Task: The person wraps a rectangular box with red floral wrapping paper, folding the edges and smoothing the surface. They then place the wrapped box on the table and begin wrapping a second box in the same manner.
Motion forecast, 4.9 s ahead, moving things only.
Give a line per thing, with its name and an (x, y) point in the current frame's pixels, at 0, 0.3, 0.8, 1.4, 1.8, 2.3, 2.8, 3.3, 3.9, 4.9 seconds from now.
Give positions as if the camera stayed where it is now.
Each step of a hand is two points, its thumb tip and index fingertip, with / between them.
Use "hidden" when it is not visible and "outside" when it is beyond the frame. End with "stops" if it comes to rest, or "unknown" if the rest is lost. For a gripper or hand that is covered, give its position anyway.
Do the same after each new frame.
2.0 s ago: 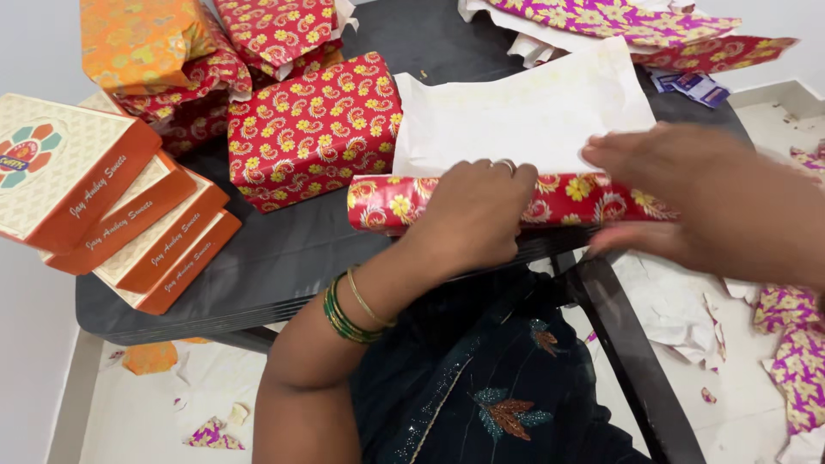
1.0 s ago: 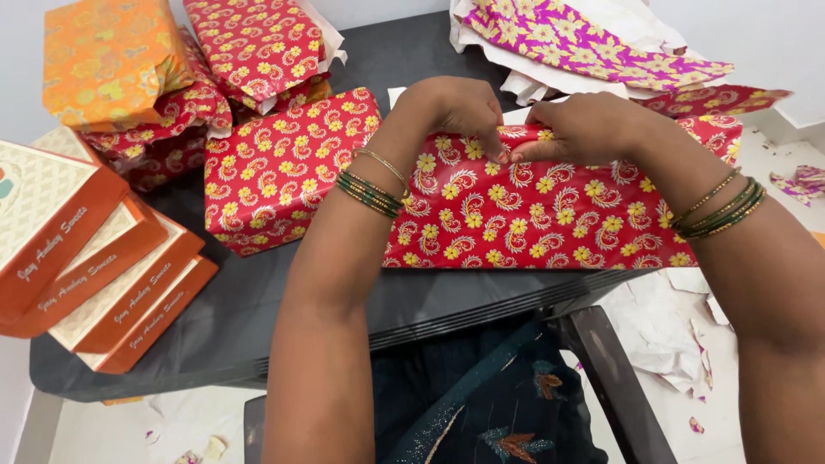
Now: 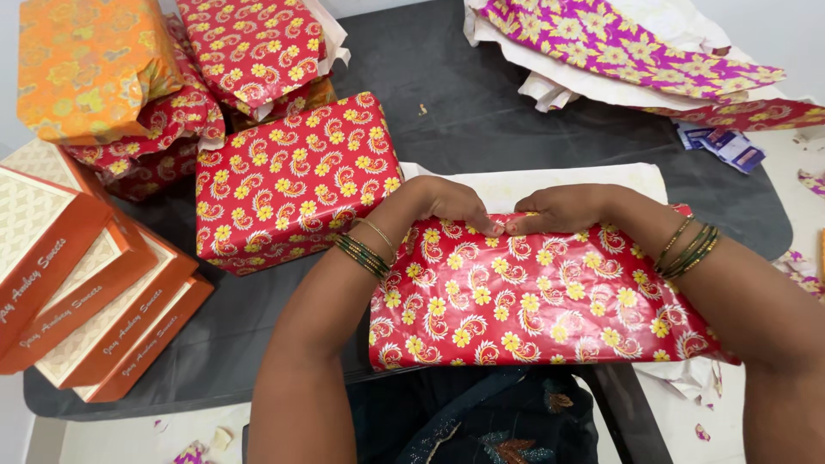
sweet box in red floral wrapping paper: (535, 284) (538, 295) (534, 297) (536, 300) (534, 300) (531, 301) (538, 301) (551, 303) (554, 310) (547, 305)
left hand: (499, 235)/(484, 243) (503, 243)/(490, 255) (500, 244)/(482, 248) (471, 255)/(412, 257) (380, 268)/(334, 254) (493, 234)/(477, 238) (492, 234)/(477, 241) (495, 239)/(480, 246) (500, 241)/(484, 247) (501, 208)/(484, 188)
right hand: (510, 231)/(521, 228) (510, 236)/(520, 233) (510, 239)/(522, 231) (510, 246)/(518, 220) (508, 248)/(517, 221) (501, 240)/(522, 222) (501, 229)/(548, 224) (548, 211)/(592, 227) (629, 214)/(646, 206) (511, 247)/(516, 242)

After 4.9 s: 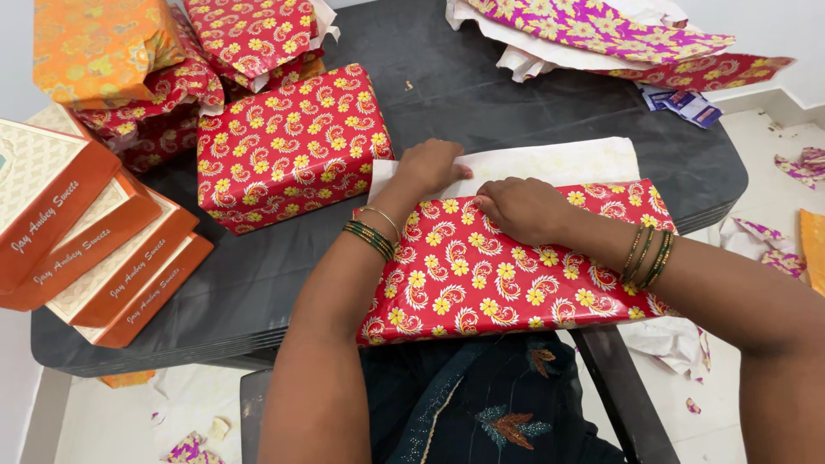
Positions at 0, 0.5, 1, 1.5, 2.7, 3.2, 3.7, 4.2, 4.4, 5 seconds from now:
sweet box in red floral wrapping paper: (516, 258) (514, 259) (510, 259) (518, 253) (524, 234) (544, 229) (555, 235) (554, 228) (549, 228) (556, 238)
left hand: (471, 174)/(456, 160) (468, 175)/(456, 156) (485, 188)/(471, 170) (535, 297)/(530, 245) (557, 293)/(542, 228) (570, 272)/(553, 212) (576, 268)/(549, 190) (572, 264)/(538, 195) (571, 264)/(536, 195) (560, 331)/(576, 220)
right hand: (478, 201)/(484, 201) (479, 202)/(484, 202) (487, 208)/(485, 200) (485, 198)/(488, 199) (536, 149)/(545, 136) (565, 190)/(558, 181) (573, 208)/(560, 190) (566, 214)/(575, 161) (578, 199)/(585, 143) (593, 221)/(590, 171)

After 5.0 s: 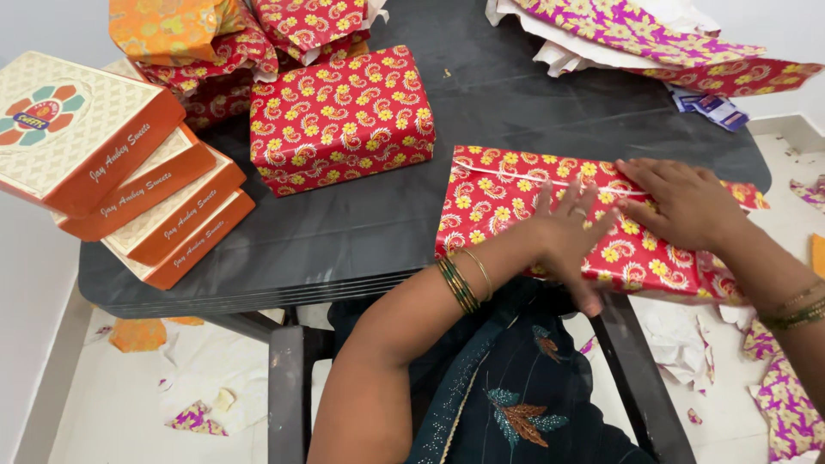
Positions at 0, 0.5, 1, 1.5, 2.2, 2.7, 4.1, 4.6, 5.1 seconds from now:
sweet box in red floral wrapping paper: (586, 222) (574, 205) (546, 225) (540, 185) (549, 171) (549, 168) (541, 164) stops
left hand: (586, 305)/(607, 205) (483, 217)/(552, 169) (498, 192)/(535, 183) (491, 153)/(510, 133) (539, 216)/(528, 200) (577, 231)/(578, 182) (573, 204)/(577, 178) (578, 226)/(578, 180) (570, 206)/(576, 179)
right hand: (622, 208)/(623, 163) (608, 168)/(616, 171) (599, 230)/(602, 199) (585, 194)/(600, 176) (588, 190)/(595, 188) (591, 225)/(600, 192) (590, 249)/(616, 258) (590, 261)/(602, 279) (572, 257)/(590, 269)

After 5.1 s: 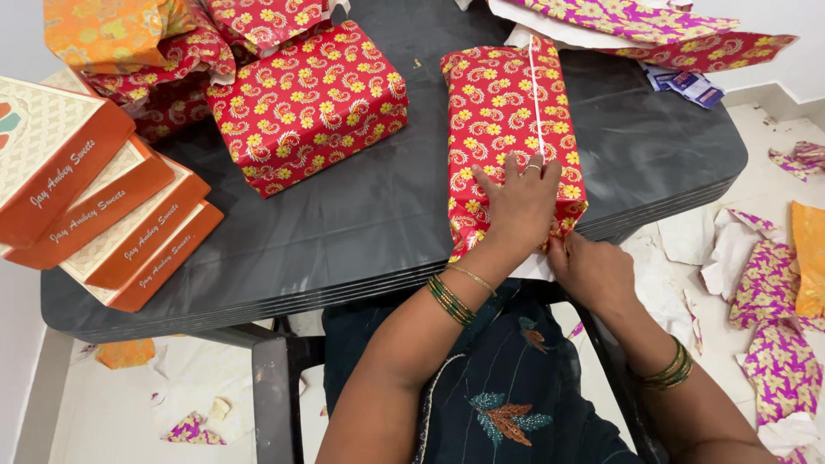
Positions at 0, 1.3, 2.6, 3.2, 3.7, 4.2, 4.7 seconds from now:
left hand: (545, 192)/(549, 164) (548, 221)/(543, 167) (544, 218)/(549, 165) (429, 229)/(464, 217) (477, 252)/(457, 231) (453, 259)/(455, 249) (445, 301)/(462, 287)
right hand: (551, 243)/(570, 253) (522, 254)/(543, 229) (551, 214)/(562, 175) (549, 215)/(560, 176) stops

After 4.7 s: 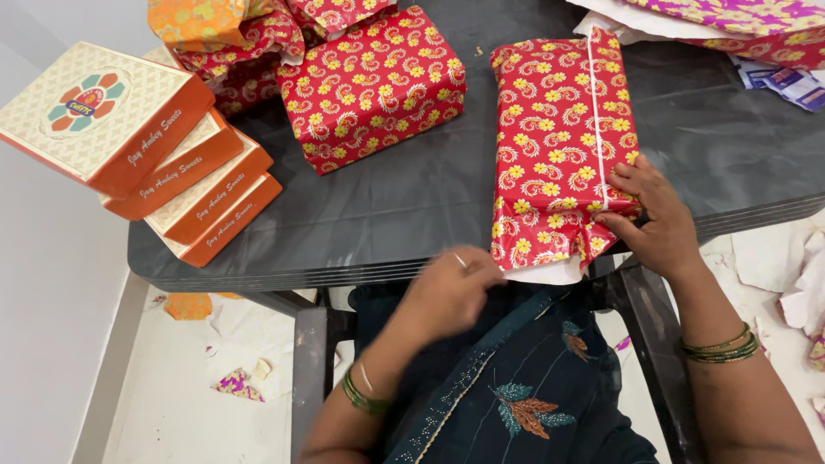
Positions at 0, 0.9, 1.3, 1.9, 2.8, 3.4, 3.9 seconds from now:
left hand: (482, 287)/(499, 276) (510, 228)/(516, 215) (506, 236)/(518, 228) (514, 244)/(526, 242) (552, 221)/(565, 206) (565, 214)/(557, 196) (557, 214)/(563, 207)
right hand: (599, 219)/(614, 179) (602, 220)/(617, 177) (602, 219)/(617, 176) (602, 219)/(617, 178) (599, 218)/(615, 177) (599, 218)/(622, 179) (599, 219)/(621, 209)

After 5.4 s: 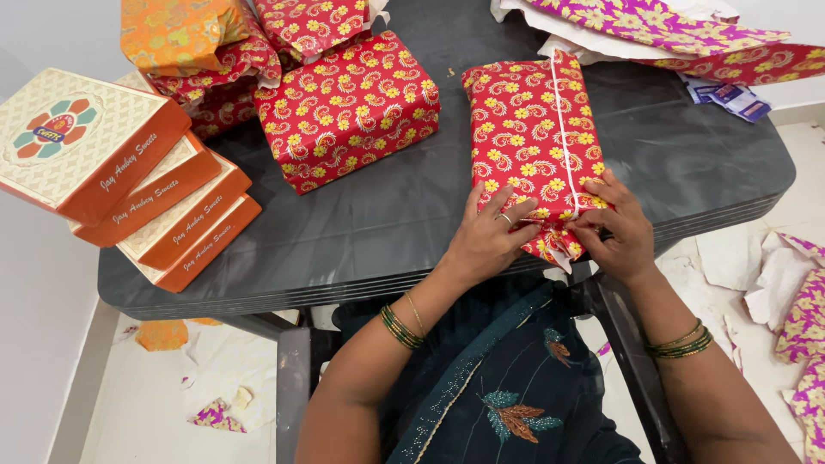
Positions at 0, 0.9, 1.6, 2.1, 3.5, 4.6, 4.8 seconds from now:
sweet box in red floral wrapping paper: (534, 148) (529, 142) (529, 143) (528, 143) (531, 145) (555, 127) (510, 213)
left hand: (526, 246)/(533, 229) (528, 223)/(536, 207) (531, 213)/(528, 201) (535, 199)/(514, 189) (528, 198)/(461, 170) (471, 206)/(443, 149) (447, 205)/(445, 151)
right hand: (570, 228)/(582, 221) (557, 231)/(577, 211) (569, 204)/(594, 188) (573, 187)/(610, 178) (568, 191)/(585, 179) (542, 215)/(572, 175) (539, 229)/(571, 183)

